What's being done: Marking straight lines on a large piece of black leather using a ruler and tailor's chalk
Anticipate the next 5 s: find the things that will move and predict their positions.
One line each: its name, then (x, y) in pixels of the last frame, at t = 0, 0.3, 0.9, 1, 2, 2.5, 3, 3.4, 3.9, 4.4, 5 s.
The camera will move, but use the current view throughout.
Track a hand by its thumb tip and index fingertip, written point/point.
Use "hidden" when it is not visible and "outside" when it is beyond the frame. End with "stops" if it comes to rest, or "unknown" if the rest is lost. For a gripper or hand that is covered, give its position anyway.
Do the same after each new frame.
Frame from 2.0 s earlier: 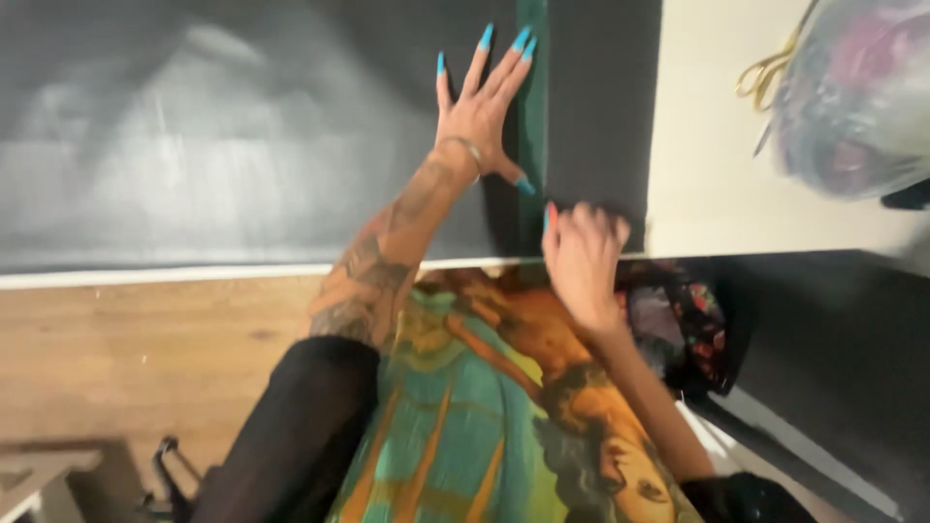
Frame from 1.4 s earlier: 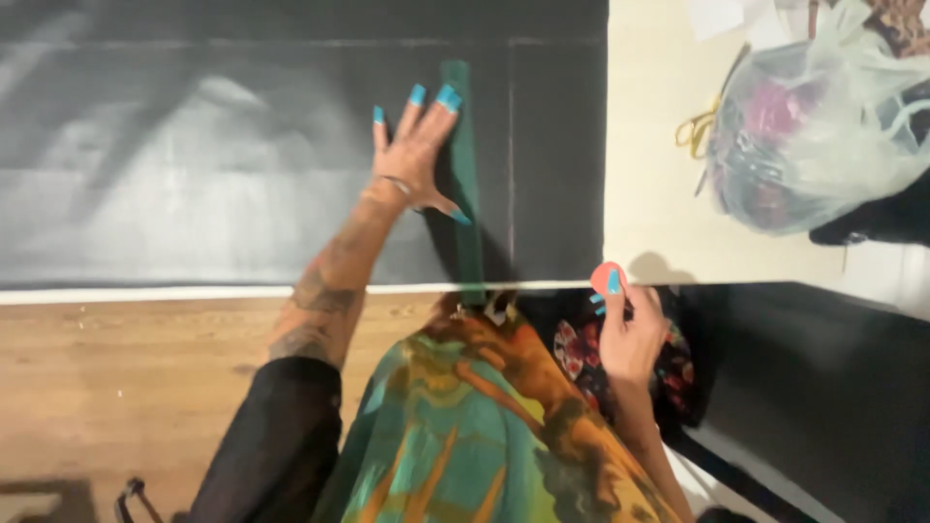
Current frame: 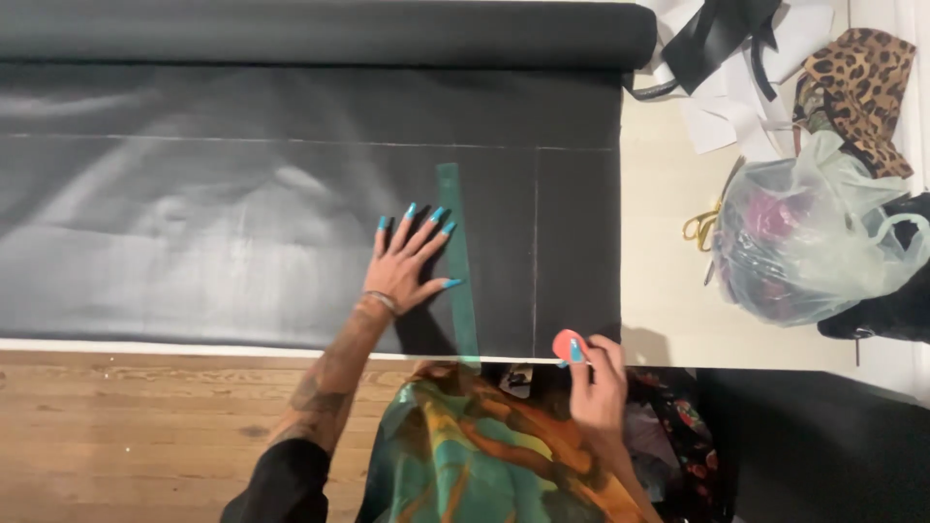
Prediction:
green transparent ruler: (458, 269) (503, 216) (525, 199) (521, 192) (542, 176) (545, 173) (539, 171) stops
pink tailor's chalk: (568, 344) (514, 298) (587, 198) (599, 173) (601, 177) (594, 180) (589, 176) (594, 193) (580, 181) stops
left hand: (452, 284)/(448, 229) (499, 226)/(472, 179) (498, 245)/(480, 199) (499, 246)/(485, 201) (500, 220)/(486, 184) stops
right hand: (579, 355)/(578, 352) (521, 306)/(523, 313) (588, 197)/(586, 208) (604, 169)/(602, 184) (610, 175)/(602, 184) (601, 178)/(599, 191) (594, 168)/(593, 176) (604, 191)/(603, 202) (584, 175)/(588, 183) (588, 182)/(588, 190) (590, 181)/(591, 188)

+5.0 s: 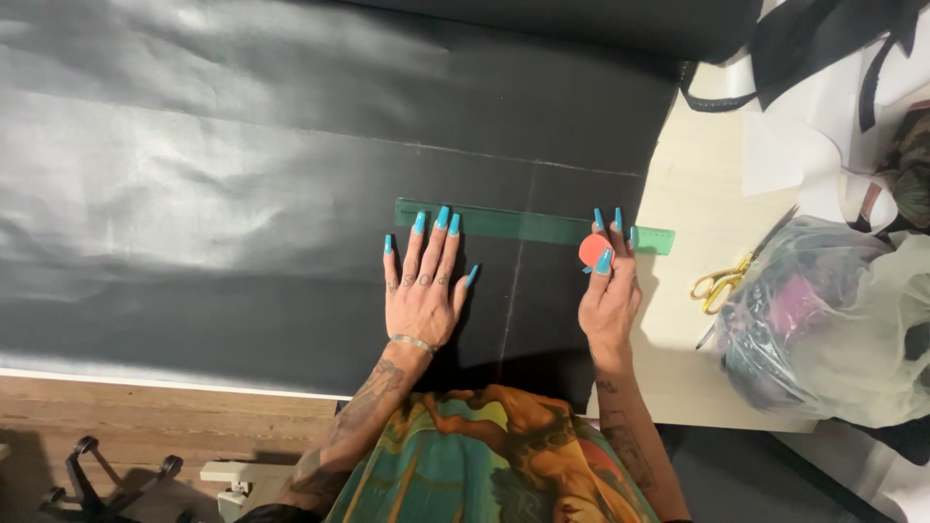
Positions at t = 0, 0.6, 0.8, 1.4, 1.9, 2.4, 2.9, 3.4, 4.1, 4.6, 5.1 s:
green transparent ruler: (533, 227) (546, 226) (546, 225) (547, 225) (550, 225) (546, 228) (541, 231) (518, 241) (490, 241) (484, 249) (502, 249)
pink tailor's chalk: (596, 251) (604, 247) (604, 247) (605, 247) (606, 247) (603, 247) (602, 248) (428, 198) (416, 201) (414, 196) (573, 238)
left hand: (473, 273)/(459, 226) (471, 274)/(468, 230) (472, 274)/(469, 230) (470, 274)/(468, 229) (471, 274)/(471, 230) (473, 280)/(465, 234) (478, 281)/(465, 234) (467, 277)/(460, 244) (455, 277)/(448, 243) (450, 282)/(442, 244) (463, 277)/(453, 243)
right hand: (602, 257)/(600, 256) (610, 256)/(607, 257) (609, 256)/(606, 258) (609, 257)/(606, 256) (611, 255)/(609, 257) (610, 254)/(611, 254) (612, 261)/(612, 262) (433, 194)/(449, 204) (415, 188)/(435, 204) (410, 184)/(432, 197) (588, 251)/(585, 243)

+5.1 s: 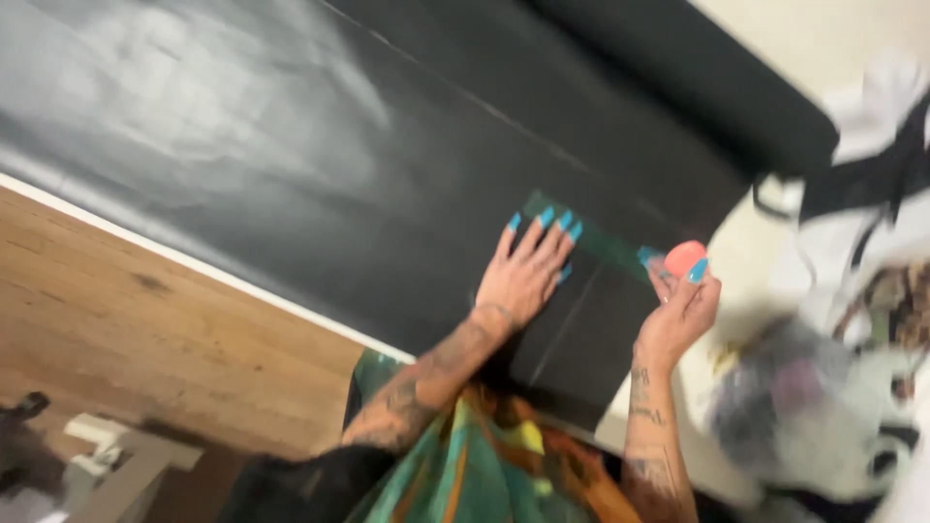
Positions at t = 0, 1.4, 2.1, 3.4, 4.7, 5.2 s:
green transparent ruler: (616, 253) (603, 352) (604, 346) (612, 339) (608, 344) (594, 342)
pink tailor's chalk: (686, 260) (607, 389) (609, 380) (614, 376) (630, 354) (538, 279)
left hand: (564, 268)/(574, 235) (542, 360)/(561, 328) (542, 366)/(553, 330) (545, 362)/(555, 321) (543, 362)/(555, 325) (533, 359)/(542, 325)
right hand: (701, 272)/(689, 268) (604, 386)/(605, 386) (605, 378)/(608, 377) (611, 374)/(615, 373) (629, 354)/(631, 355) (540, 271)/(550, 284)

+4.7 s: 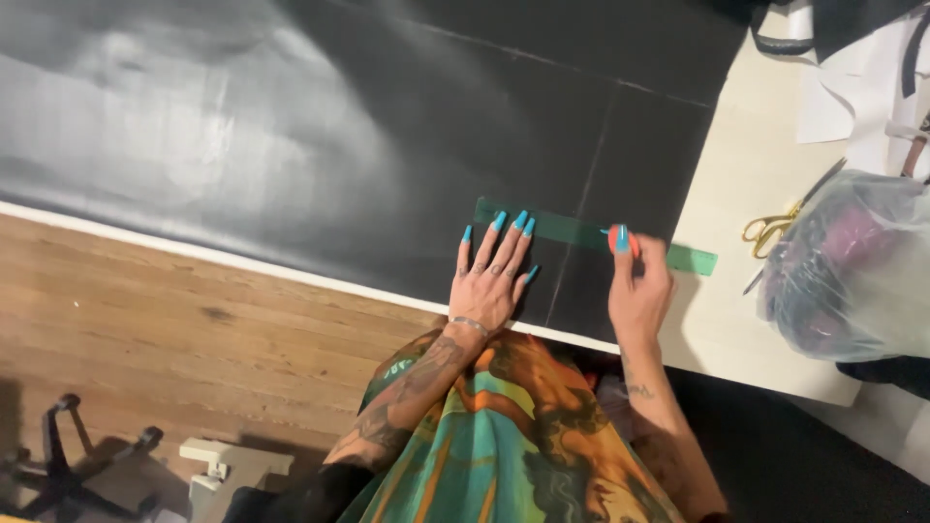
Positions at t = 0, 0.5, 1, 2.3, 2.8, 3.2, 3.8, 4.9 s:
green transparent ruler: (594, 235) (580, 237) (564, 238) (567, 242) (564, 243) (566, 242) (569, 244) (572, 307)
pink tailor's chalk: (623, 241) (509, 188) (490, 196) (488, 186) (488, 189) (486, 186) (608, 191) (623, 303)
left hand: (533, 271)/(534, 229) (525, 272)/(523, 234) (519, 272)/(517, 237) (521, 273)/(520, 243) (521, 274)/(521, 247) (522, 273)/(521, 246) (522, 275)/(520, 238) (505, 342)/(512, 306)
right hand: (621, 241)/(625, 243) (508, 179)/(523, 191) (488, 186)/(501, 202) (491, 186)/(503, 203) (490, 188)/(501, 206) (491, 185)/(501, 200) (615, 204)/(600, 220) (632, 310)/(616, 333)

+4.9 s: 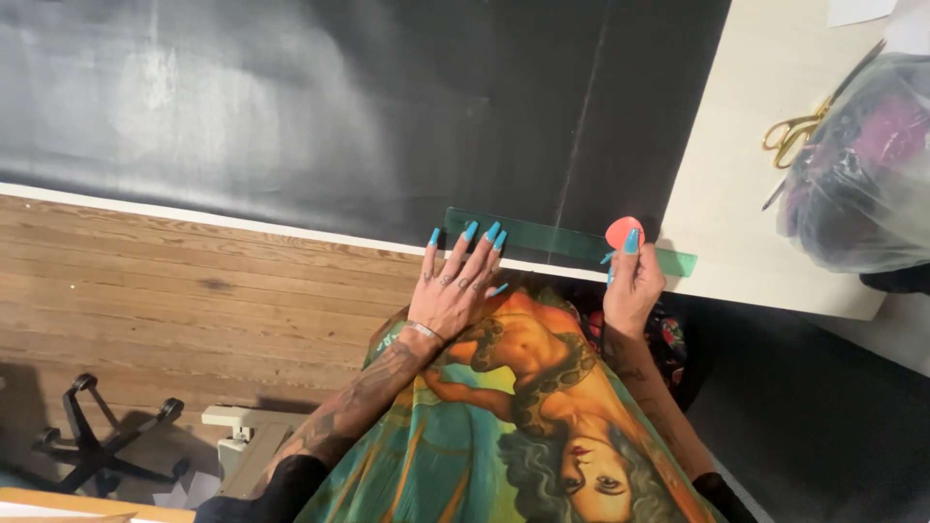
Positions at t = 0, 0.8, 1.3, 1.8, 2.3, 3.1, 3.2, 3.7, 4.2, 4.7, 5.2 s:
green transparent ruler: (568, 243) (577, 249) (581, 248) (580, 246) (580, 248) (548, 252) (545, 252) (532, 252) (522, 254) stops
pink tailor's chalk: (623, 234) (642, 240) (659, 236) (655, 237) (654, 236) (534, 208) (497, 207) (453, 213) stops
left hand: (499, 286)/(502, 247) (498, 293)/(508, 254) (501, 293)/(514, 255) (495, 290)/(507, 252) (495, 290)/(507, 253) (471, 283)/(490, 253) (462, 284)/(486, 256) (467, 281)/(486, 256) (463, 286)/(479, 257) stops
right hand: (633, 241)/(617, 267) (653, 249)/(631, 273) (669, 243)/(645, 267) (664, 242)/(643, 267) (665, 240)/(644, 265) (541, 211)/(541, 229) (502, 206)/(508, 227) (461, 217)/(467, 233) (466, 208)/(471, 226) (458, 216)/(466, 235) (464, 212)/(471, 228)

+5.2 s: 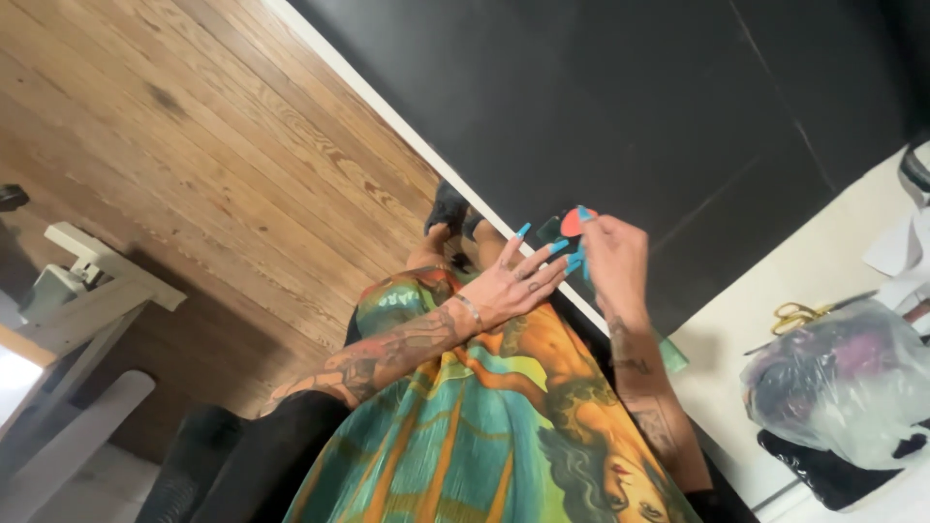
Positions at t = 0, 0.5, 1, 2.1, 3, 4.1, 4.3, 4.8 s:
green transparent ruler: (612, 293) (611, 296) (618, 301) (608, 173) (648, 131) stops
pink tailor's chalk: (577, 222) (566, 222) (696, 239) (672, 382) (639, 313) (638, 279) stops
left hand: (538, 287)/(566, 271) (537, 290)/(568, 273) (548, 290)/(569, 278) (641, 116)/(705, 44) (598, 169)/(711, 65) (600, 181)/(694, 73) (601, 186)/(704, 72) (598, 184)/(695, 73)
right hand: (583, 226)/(579, 242) (577, 220)/(575, 239) (695, 253)/(680, 262) (684, 392)/(643, 387) (648, 323)/(602, 340) (647, 283)/(612, 315) (641, 284)/(609, 314) (643, 290)/(609, 317)

